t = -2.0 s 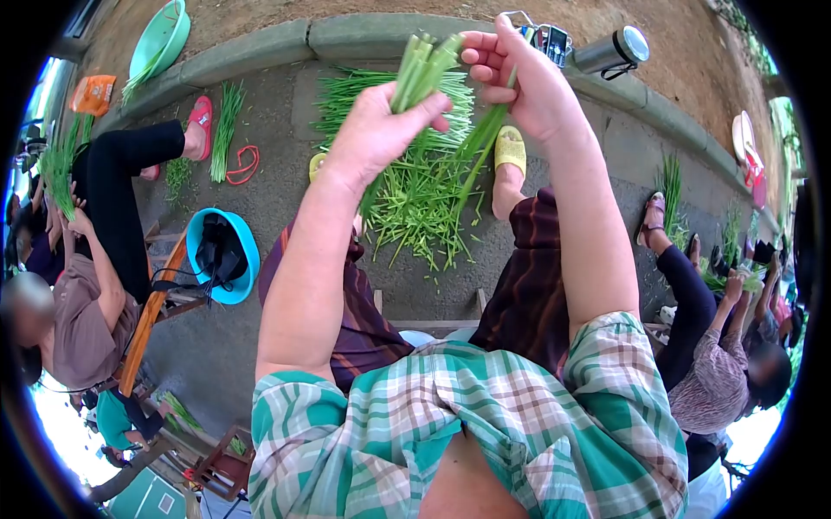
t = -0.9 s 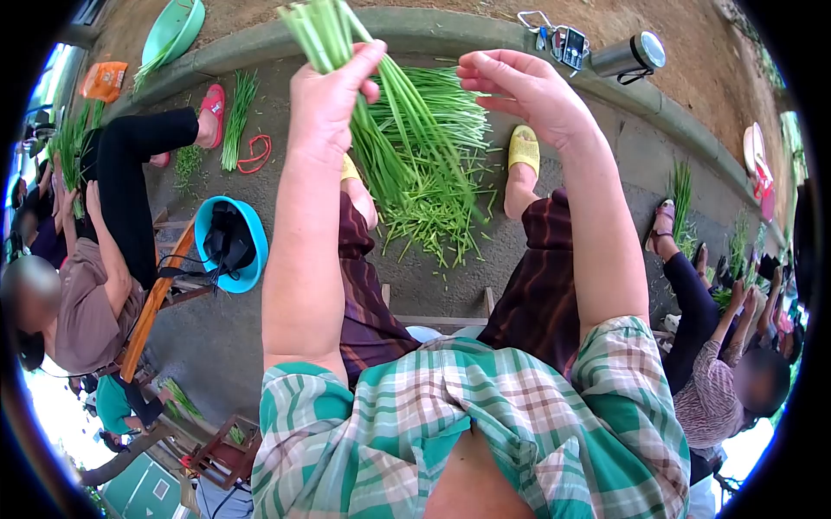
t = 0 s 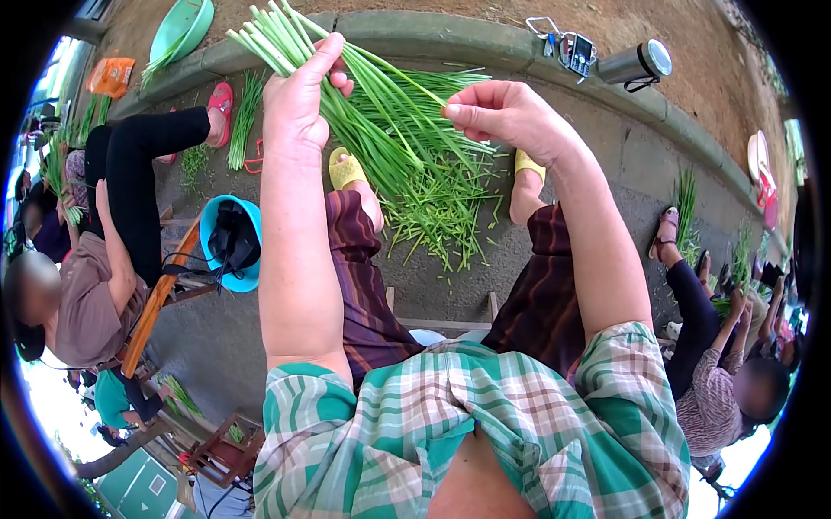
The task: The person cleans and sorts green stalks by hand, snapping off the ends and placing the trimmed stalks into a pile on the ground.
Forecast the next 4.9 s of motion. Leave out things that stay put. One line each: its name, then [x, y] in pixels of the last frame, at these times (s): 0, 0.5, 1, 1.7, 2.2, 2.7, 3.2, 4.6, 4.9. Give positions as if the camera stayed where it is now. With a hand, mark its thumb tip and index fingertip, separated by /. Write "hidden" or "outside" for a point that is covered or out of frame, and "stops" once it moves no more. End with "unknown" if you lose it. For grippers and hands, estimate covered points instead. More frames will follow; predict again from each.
bunch of green stalks: [348, 106] [346, 105] [321, 104] [331, 104] [312, 98] [301, 102] [318, 111] [294, 123] [296, 136]
single green stalk: hidden hidden hidden hidden hidden [386, 155] hidden [384, 151] [406, 113]
left hand: [339, 40]/[332, 44] [334, 38]/[326, 41] [276, 40]/[276, 49] [293, 36]/[291, 44] [247, 46]/[252, 54] [221, 67]/[228, 64] [242, 56]/[253, 51] [265, 100]/[289, 99] [302, 85]/[311, 84]
right hand: [448, 110]/[451, 115] [457, 92]/[464, 97] [491, 70]/[483, 80] [482, 62]/[482, 70] [563, 43]/[556, 45] [439, 234]/[434, 221] [460, 205]/[467, 204] [412, 162]/[415, 158] [423, 142]/[427, 139]

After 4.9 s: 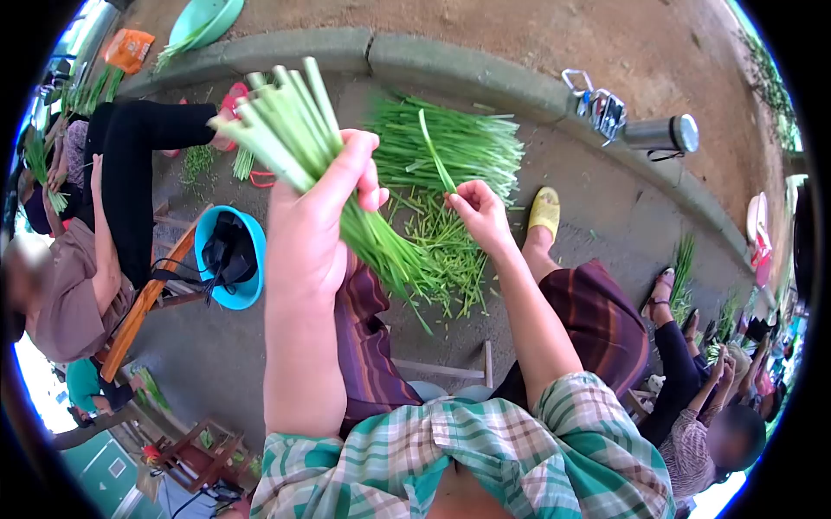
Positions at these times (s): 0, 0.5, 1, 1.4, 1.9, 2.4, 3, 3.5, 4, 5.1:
bunch of green stalks: [344, 201] [396, 196] [409, 197] [384, 168] [363, 166] [349, 159] [354, 153] [337, 147] [342, 149] [412, 191]
single green stalk: [439, 162] [458, 181] [451, 172] [435, 150] [436, 169] [413, 147] [397, 112] [380, 102] [373, 109] hidden
left hand: [361, 140]/[368, 137] [420, 112]/[415, 118] [410, 104]/[398, 111] [405, 93]/[391, 91] [384, 83]/[368, 84] [343, 75]/[332, 76] [314, 66]/[306, 72] [258, 74]/[258, 76] [267, 71]/[269, 67] [435, 138]/[444, 146]
right hand: [453, 196]/[456, 194] [488, 251]/[497, 239] [498, 237]/[506, 226] [489, 216]/[490, 205] [520, 202]/[486, 215] [504, 226]/[500, 231] [560, 174]/[550, 179] [521, 233]/[519, 225] [558, 199]/[559, 191] [485, 175]/[484, 172]

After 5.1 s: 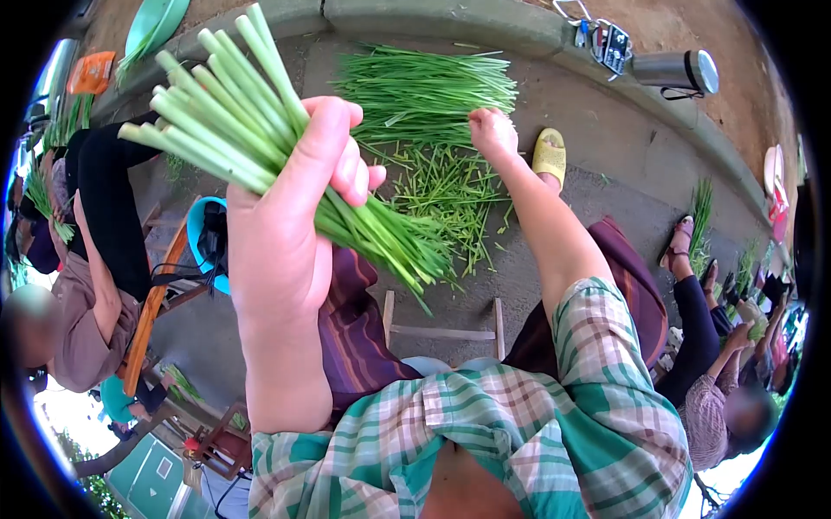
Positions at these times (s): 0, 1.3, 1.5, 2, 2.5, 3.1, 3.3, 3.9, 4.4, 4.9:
bunch of green stalks: [312, 188] [291, 171] [289, 184] [308, 192] [332, 107] [377, 155] [377, 136] [368, 170] [279, 148] [260, 152]
single green stalk: hidden [428, 81] [423, 90] [430, 133] [287, 193] [389, 353] [424, 265] [461, 166] [371, 149] [341, 116]
left hand: [328, 107]/[354, 111] [311, 113]/[343, 109] [301, 117]/[338, 112] [326, 109]/[338, 104] [396, 85]/[384, 93] [461, 146]/[474, 126] [454, 129]/[451, 99] [360, 43]/[349, 36] [208, 62]/[199, 73] [193, 73]/[193, 70]
right hand: [473, 121]/[472, 117] [465, 130]/[473, 121] [465, 124]/[472, 124] [486, 135]/[488, 139] [517, 77]/[514, 89] [542, 164]/[520, 127] [562, 190]/[519, 150] [499, 116]/[452, 138] [511, 131]/[464, 159] [513, 148]/[499, 156]

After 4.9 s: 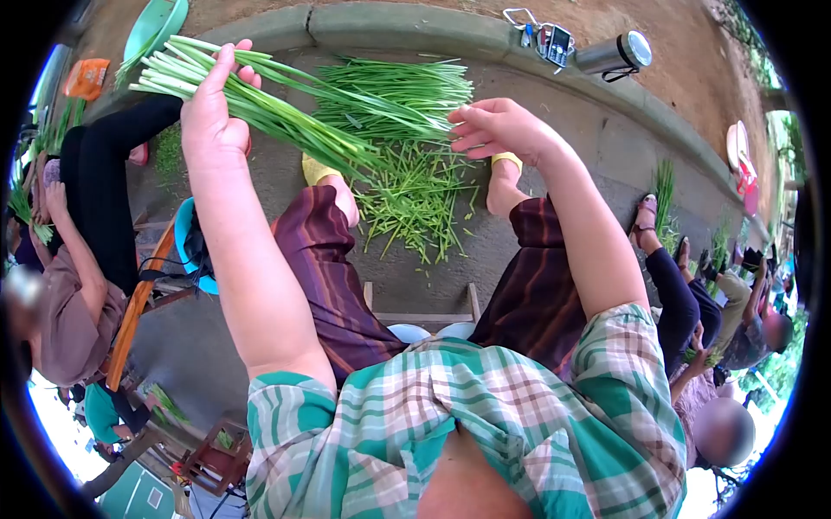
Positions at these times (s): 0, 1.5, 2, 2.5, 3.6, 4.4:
bunch of green stalks: [270, 112] [290, 99] [300, 109] [352, 66] [373, 57] [337, 106]
single green stalk: hidden [400, 61] [385, 79] [340, 28] hidden hidden
thin green stalk: hidden hidden hidden [467, 28] [504, 42] [503, 40]
left hand: [231, 46]/[228, 47] [294, 52]/[304, 57] [319, 46]/[315, 51] [397, 60]/[383, 56] [410, 56]/[400, 49] [328, 29]/[321, 31]
right hand: [460, 110]/[452, 122] [445, 125]/[449, 121] [447, 112]/[443, 118] [488, 53]/[481, 66] [522, 53]/[513, 36] [491, 43]/[477, 50]

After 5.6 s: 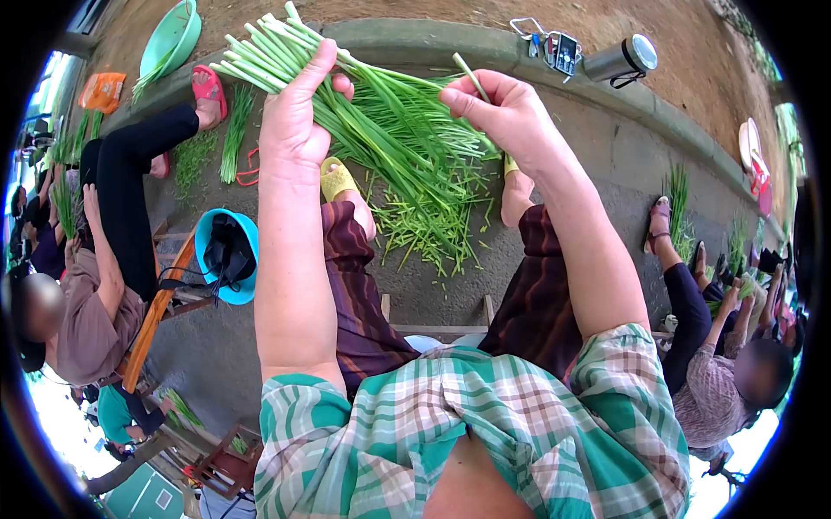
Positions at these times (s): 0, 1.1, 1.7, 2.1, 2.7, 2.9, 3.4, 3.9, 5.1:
bunch of green stalks: [353, 125] [319, 104] [321, 107] [326, 107] [324, 110] [327, 110] [306, 105] [330, 106] [300, 107]
single green stalk: [383, 75] [352, 27] [361, 32] [367, 43] [363, 51] [366, 50] [333, 29] [371, 39] [321, 49]
thin green stalk: [478, 86] [499, 83] [534, 66] [537, 67] [517, 79] [520, 67] [513, 105] [485, 85] [494, 130]
left hand: [329, 46]/[326, 47] [221, 65]/[225, 60] [225, 61]/[230, 57] [234, 58]/[241, 49] [237, 60]/[244, 50] [240, 58]/[247, 49] [200, 75]/[206, 64] [230, 60]/[241, 51] [208, 70]/[208, 66]
right hand: [444, 97]/[448, 102] [468, 97]/[464, 103] [508, 67]/[494, 74] [511, 56]/[498, 56] [499, 86]/[502, 83] [506, 77]/[504, 82] [510, 109]/[501, 111] [461, 99]/[463, 79] [464, 143]/[465, 152]

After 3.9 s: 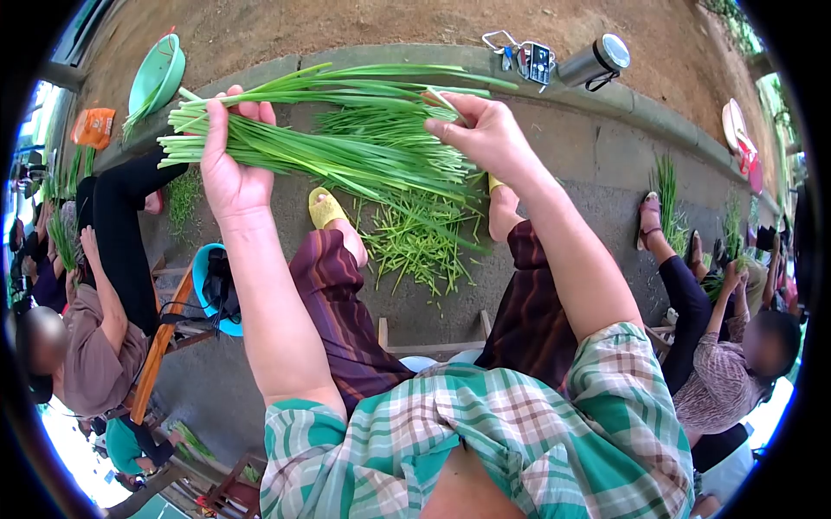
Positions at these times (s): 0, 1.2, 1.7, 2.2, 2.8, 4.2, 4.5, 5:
bunch of green stalks: [305, 145] [279, 146] [272, 141] [275, 147] [267, 143] [367, 153] [340, 154] [298, 151]
single green stalk: [338, 77] [294, 89] [286, 82] [290, 87] hidden hidden hidden hidden
thin green stalk: [452, 109] [462, 154] [472, 151] [477, 134] [483, 98] [388, 113] [369, 120] [344, 117]
left hand: [209, 109]/[218, 99] [190, 117]/[190, 112] [174, 130]/[181, 118] [177, 127]/[183, 119] [187, 120]/[187, 111] [394, 104]/[390, 99] [326, 88]/[322, 87] [265, 92]/[263, 92]
right hand: [428, 126]/[431, 105] [434, 170]/[436, 178] [443, 171]/[449, 177] [451, 141]/[448, 161] [472, 97]/[468, 102] [409, 80]/[383, 92] [415, 99]/[388, 128] [410, 116]/[395, 140]

